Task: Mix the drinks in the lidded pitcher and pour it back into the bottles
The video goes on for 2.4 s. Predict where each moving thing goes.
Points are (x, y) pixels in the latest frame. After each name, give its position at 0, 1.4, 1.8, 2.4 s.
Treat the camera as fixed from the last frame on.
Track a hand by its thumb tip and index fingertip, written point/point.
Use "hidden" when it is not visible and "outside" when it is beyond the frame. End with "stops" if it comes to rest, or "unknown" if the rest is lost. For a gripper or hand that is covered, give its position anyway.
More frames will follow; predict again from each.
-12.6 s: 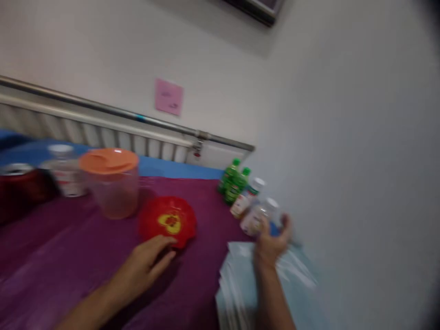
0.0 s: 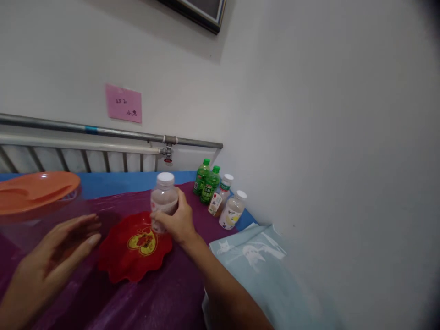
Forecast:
small white-capped bottle with pink label: (164, 204) (186, 194) (188, 189) (192, 183)
right hand: (150, 214)/(167, 188) (181, 219)/(181, 214) (177, 213)/(179, 203) (180, 208)/(180, 202)

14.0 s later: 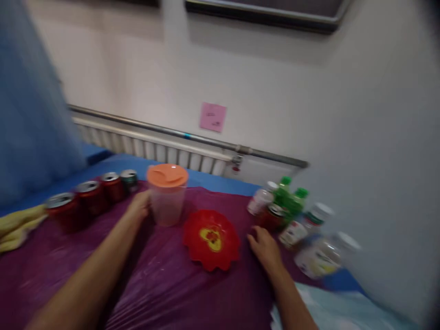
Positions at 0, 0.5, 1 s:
red soda can: (65, 213) (61, 212) (143, 234)
right hand: (249, 232)/(246, 227) (246, 231)/(246, 227) (222, 241)/(219, 220)

